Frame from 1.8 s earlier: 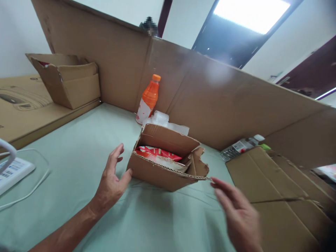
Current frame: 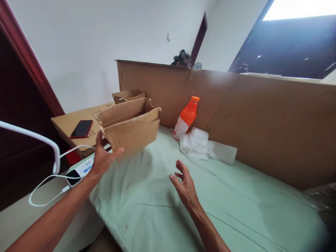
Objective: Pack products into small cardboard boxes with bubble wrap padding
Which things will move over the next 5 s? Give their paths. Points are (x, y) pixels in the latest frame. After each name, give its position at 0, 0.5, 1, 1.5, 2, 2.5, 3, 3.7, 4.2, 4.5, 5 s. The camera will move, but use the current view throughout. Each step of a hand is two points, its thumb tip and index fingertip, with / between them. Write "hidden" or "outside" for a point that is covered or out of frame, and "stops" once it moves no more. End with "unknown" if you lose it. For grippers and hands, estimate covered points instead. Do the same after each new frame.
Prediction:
cardboard box with red and beige snack packets: (130, 130) (134, 127) (137, 125) stops
cardboard box with two red snack packets: outside outside outside outside hidden outside outside (249, 198) (255, 199) (253, 197) (253, 197)
right hand: (172, 173)/(177, 160) (172, 181)/(174, 170) (169, 185)/(167, 175) (170, 249)/(170, 227) unknown

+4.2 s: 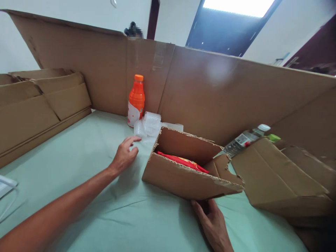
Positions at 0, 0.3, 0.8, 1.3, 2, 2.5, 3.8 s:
bubble wrap strip: (151, 124) (153, 124) (149, 126) (106, 223) outside (101, 238) (99, 232)
left hand: (135, 148)/(142, 140) (146, 128)/(149, 124) (135, 120)/(135, 117) outside/(84, 235) outside outside/(92, 218) outside/(96, 235)
right hand: (193, 199)/(195, 197) (194, 199)/(196, 198) (195, 199)/(196, 196) (196, 200)/(196, 194) outside (124, 250)/(124, 223) outside

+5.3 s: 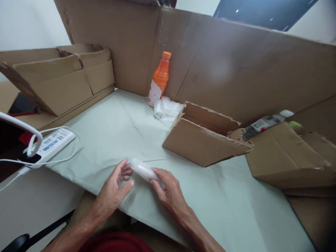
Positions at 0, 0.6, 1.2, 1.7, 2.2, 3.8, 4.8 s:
cardboard box with two red snack packets: (205, 136) (205, 136) (205, 136) (208, 144) (208, 141) (214, 143) (121, 110)
bubble wrap strip: (144, 171) (154, 185) (187, 182) (324, 171) (190, 131) (208, 133) (117, 98)
left hand: (133, 177)/(127, 160) (150, 186)/(150, 162) (184, 139)/(201, 117) (184, 154)/(199, 156) (181, 153)/(194, 157) (174, 172)/(176, 163) (117, 134)/(104, 122)
right hand: (152, 180)/(148, 171) (160, 197)/(154, 177) (188, 184)/(185, 179) (293, 172)/(309, 164) (200, 135)/(195, 136) (232, 179)/(237, 169) unknown

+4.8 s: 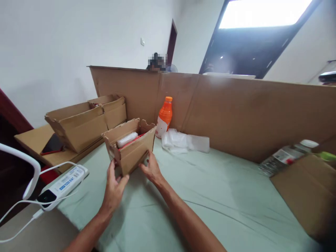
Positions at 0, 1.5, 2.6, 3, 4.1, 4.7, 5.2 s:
cardboard box with two red snack packets: (130, 147) (125, 123) stops
bubble wrap strip: (128, 139) (125, 115) stops
cardboard box with white product carton: (310, 193) (310, 193) (310, 193) (329, 209) (229, 217) (176, 173) (173, 173)
left hand: (126, 173)/(115, 159) (125, 144)/(125, 139) (174, 211)/(175, 201) (178, 213)/(179, 202) (191, 233)/(187, 200) (163, 181)/(156, 170) unknown

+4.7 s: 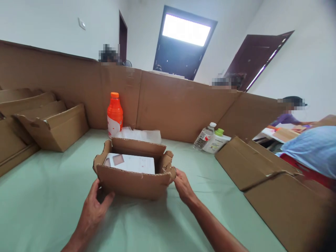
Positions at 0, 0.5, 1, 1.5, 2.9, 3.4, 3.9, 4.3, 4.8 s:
cardboard box with white product carton: (134, 170) (132, 170) (129, 170) (127, 169) (131, 177) (133, 179) (133, 177) (129, 175) (117, 175)
flat bubble wrap strip: (151, 137) (148, 136) (178, 163) (179, 187) stops
long bubble wrap sheet: (131, 134) (131, 134) (131, 134) (131, 134) (131, 134) (133, 135) (132, 132) (153, 126) (182, 211)
right hand: (168, 167)/(162, 174) (146, 131)/(148, 128) (183, 171)/(182, 171) (191, 199)/(185, 190) (141, 142)/(141, 143) (138, 135)/(139, 135) (136, 127)/(136, 128) (166, 118)/(169, 121) (193, 231)/(192, 230)

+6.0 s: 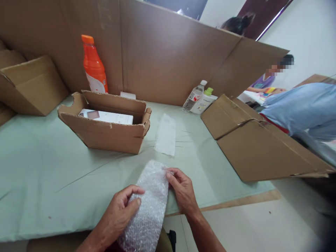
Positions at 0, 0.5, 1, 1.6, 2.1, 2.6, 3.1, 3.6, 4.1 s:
flat bubble wrap strip: (166, 135) (166, 135) (166, 135) (166, 135) (166, 135) (166, 135) (166, 135) (174, 129) (172, 142)
long bubble wrap sheet: (147, 206) (147, 213) (149, 213) (151, 206) (168, 153) (170, 153) (173, 141) (169, 142) (170, 155)
left hand: (143, 199)/(142, 194) (141, 203)/(145, 197) (141, 205)/(149, 202) (142, 207)/(150, 201) (163, 164)/(164, 153) (169, 155)/(165, 150) (167, 136)/(163, 136) (166, 144)/(161, 134) (157, 166)/(170, 157)
right hand: (167, 173)/(165, 172) (167, 169)/(163, 175) (161, 176)/(161, 177) (163, 168)/(163, 171) (169, 129)/(167, 130) (167, 143)/(164, 143) (182, 134)/(177, 135) (173, 154)/(168, 151) (177, 160)/(172, 163)

